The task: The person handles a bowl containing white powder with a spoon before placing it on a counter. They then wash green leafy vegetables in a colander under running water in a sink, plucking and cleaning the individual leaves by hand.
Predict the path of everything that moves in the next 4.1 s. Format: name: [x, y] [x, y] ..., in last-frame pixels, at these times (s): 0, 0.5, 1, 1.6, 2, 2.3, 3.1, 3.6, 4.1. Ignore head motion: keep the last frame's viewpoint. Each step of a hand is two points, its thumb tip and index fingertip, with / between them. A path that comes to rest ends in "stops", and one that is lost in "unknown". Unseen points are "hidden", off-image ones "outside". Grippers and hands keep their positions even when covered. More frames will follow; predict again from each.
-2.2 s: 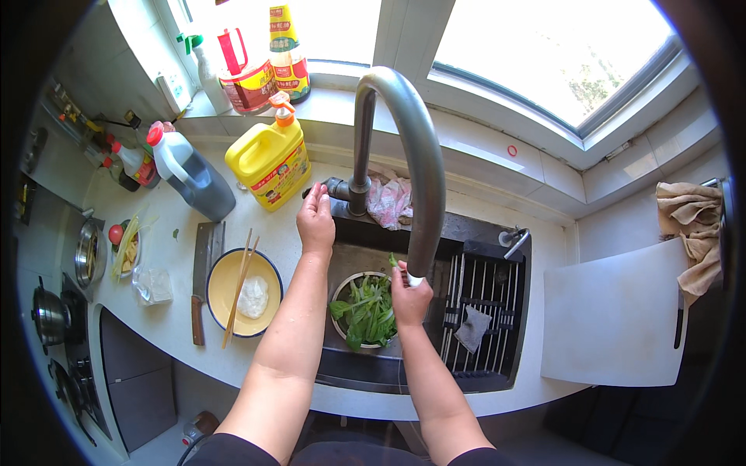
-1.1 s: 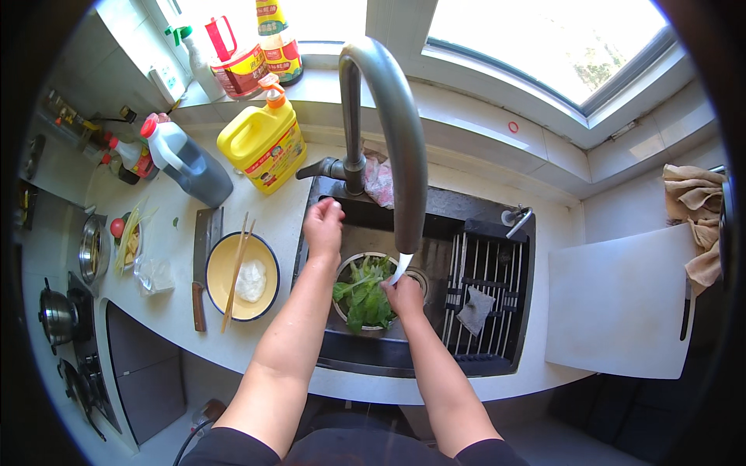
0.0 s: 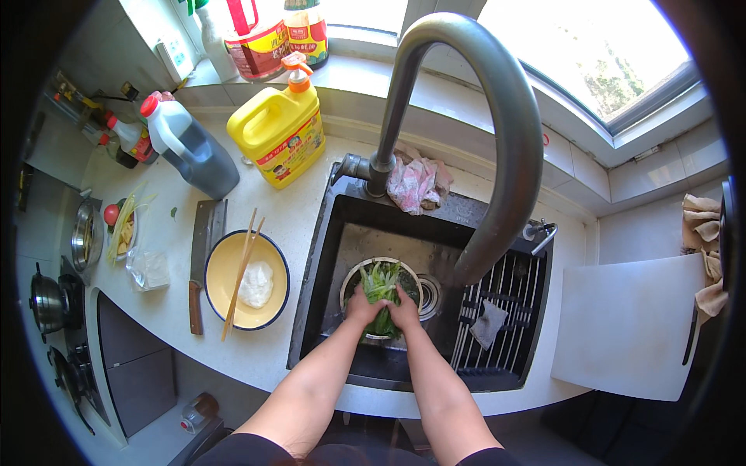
left hand: [379, 300]/[365, 289] [375, 301]/[376, 302] [373, 303]/[354, 285] [374, 286]/[376, 297] [359, 287]/[359, 294] [377, 304]/[365, 293] [363, 302]/[358, 303] [369, 284]/[366, 287] [381, 307]/[376, 291]
right hand: [385, 302]/[396, 285] [380, 288]/[381, 286] [388, 292]/[390, 295] [391, 290]/[390, 290] [391, 289]/[392, 289] [381, 298]/[385, 296] [401, 311]/[407, 305] [377, 297]/[386, 283] [386, 305]/[393, 284]

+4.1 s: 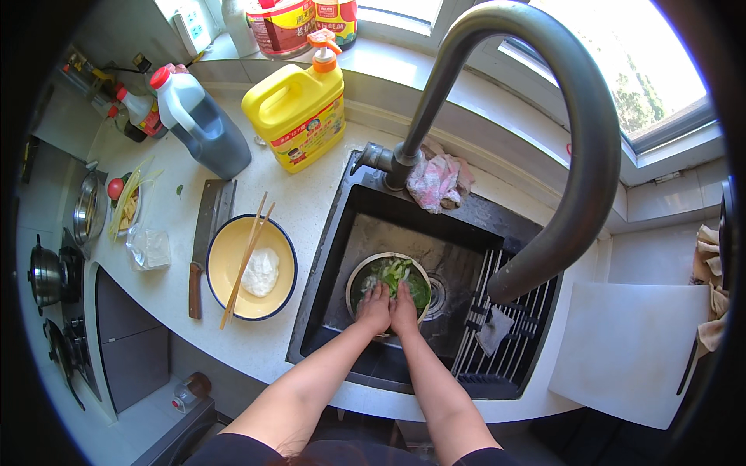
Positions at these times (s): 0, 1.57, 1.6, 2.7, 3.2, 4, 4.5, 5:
bunch of green leafy vegetables: [394, 285] [389, 304] [389, 304] [393, 306] [392, 305] [389, 292] stops
left hand: [388, 304]/[384, 286] [386, 286]/[388, 281] [386, 286]/[388, 280] [400, 278]/[401, 278] [395, 284]/[395, 286] [379, 296]/[372, 285] [377, 296]/[368, 271] [373, 290]/[361, 271]
right hand: [393, 301]/[402, 280] [399, 293]/[396, 285] [399, 293]/[396, 285] [412, 287]/[412, 286] [415, 291]/[410, 298] [396, 293]/[401, 284] [400, 279]/[399, 281] [399, 275]/[398, 278]

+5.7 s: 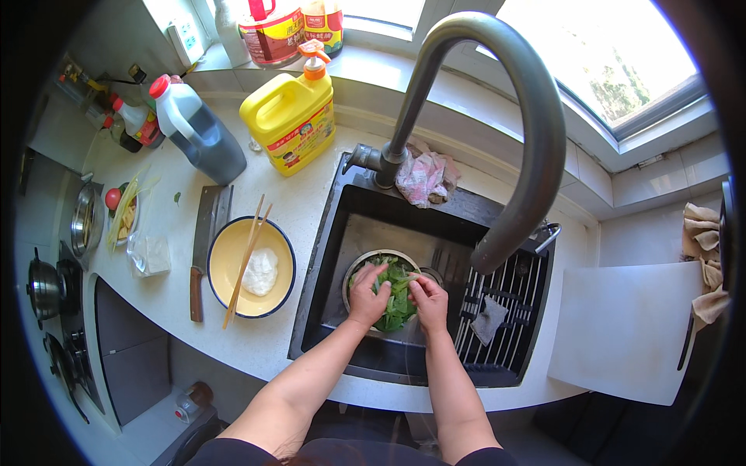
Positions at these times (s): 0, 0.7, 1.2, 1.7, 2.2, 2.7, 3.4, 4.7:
left hand: [389, 284]/[385, 267] [389, 288]/[390, 290] [389, 286]/[394, 289] [386, 294]/[386, 295] [365, 282]/[363, 279] [365, 286]/[361, 284] [372, 282]/[354, 277] [365, 292]/[367, 280]
right hand: [412, 283]/[412, 276] [404, 279]/[405, 287] [396, 285]/[394, 289] [402, 289]/[403, 291] [417, 269]/[410, 272] [402, 289]/[405, 283] [400, 282]/[410, 270] [400, 284]/[406, 274]

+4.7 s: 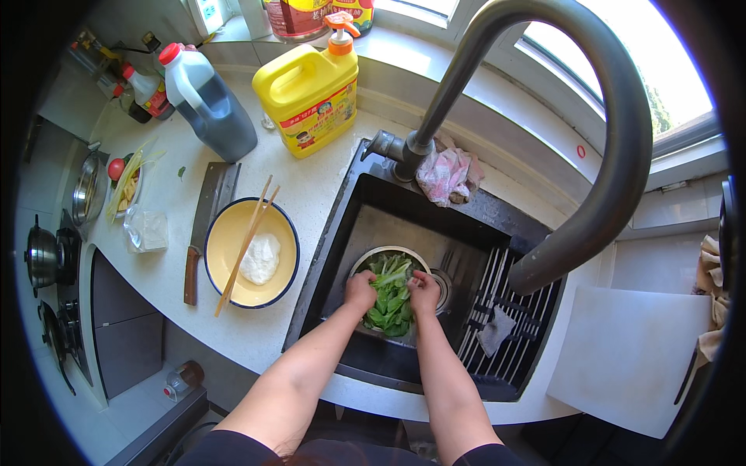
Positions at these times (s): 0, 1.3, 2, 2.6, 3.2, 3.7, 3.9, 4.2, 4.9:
bunch of green leafy vegetables: [389, 295] [394, 287] [388, 289] [383, 292] [388, 293] [395, 288] [395, 287] [392, 279] [394, 284]
left hand: [369, 288]/[373, 276] [381, 292]/[377, 272] [368, 284]/[360, 273] [364, 266]/[365, 268] [379, 287]/[377, 273] [379, 277]/[375, 274] [372, 278]/[363, 268] [383, 299]/[376, 274] [409, 295]/[390, 272]
right hand: [407, 283]/[414, 273] [385, 291]/[385, 278] [402, 294]/[409, 283] [394, 283]/[400, 271] [397, 290]/[404, 278] [411, 287]/[418, 282] [417, 285]/[428, 277] [384, 295]/[396, 282] [421, 279]/[396, 272]

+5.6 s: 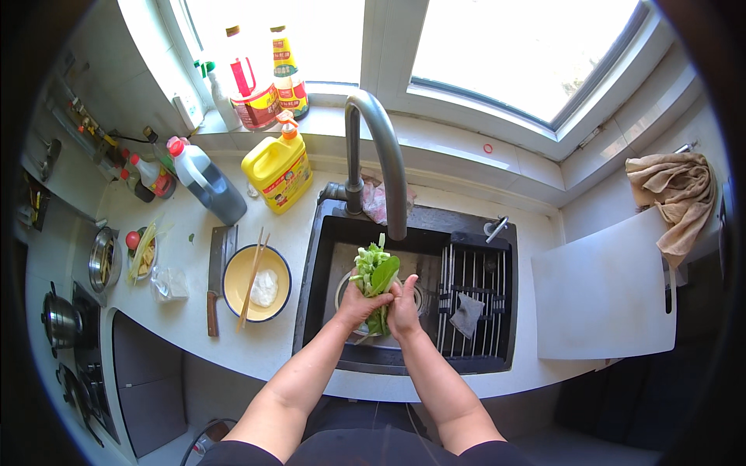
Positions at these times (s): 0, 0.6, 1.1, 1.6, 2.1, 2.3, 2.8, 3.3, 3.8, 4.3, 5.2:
bunch of green leafy vegetables: [374, 282] [371, 285] [371, 285] [380, 288] [380, 300] [376, 301] [348, 288] [337, 272] [340, 278] [354, 284] [338, 285]
left hand: [392, 296]/[377, 268] [385, 290]/[370, 268] [388, 289]/[376, 266] [380, 295]/[372, 273] [380, 304]/[371, 288] [377, 307]/[370, 291] [361, 292]/[347, 276] [346, 270]/[336, 257] [350, 278]/[340, 263] [367, 285]/[361, 269] [351, 286]/[337, 270]
right hand: [417, 277]/[375, 272] [418, 281]/[380, 271] [427, 279]/[388, 269] [423, 261]/[409, 256] [401, 259]/[394, 263] [403, 260]/[393, 265] [406, 280]/[403, 282] [355, 333]/[357, 326] [388, 285]/[391, 279] [372, 289]/[376, 281] [388, 315]/[390, 320]

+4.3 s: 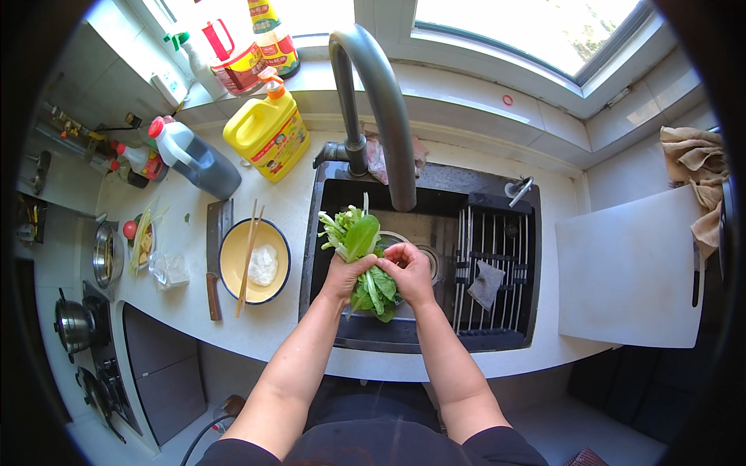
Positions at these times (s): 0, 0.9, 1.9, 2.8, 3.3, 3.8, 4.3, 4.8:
bunch of green leafy vegetables: [360, 256] [343, 256] [344, 247] [337, 255] [329, 251] [354, 239] [403, 251] [406, 255]
stainless steel bowl: [380, 269] [382, 268] [413, 241] [384, 262] [377, 262] stops
left hand: [375, 257]/[368, 238] [358, 258]/[343, 240] [356, 248]/[342, 231] [350, 258]/[337, 242] [342, 252]/[324, 234] [365, 247]/[347, 220] [400, 270]/[392, 227] [355, 232]/[345, 198]
right hand: [381, 261]/[386, 252] [402, 283]/[404, 289] [443, 265]/[454, 251] [400, 288]/[400, 291] [363, 192]/[356, 181] [350, 246]/[346, 228] [388, 252]/[390, 236] [395, 257]/[397, 238]

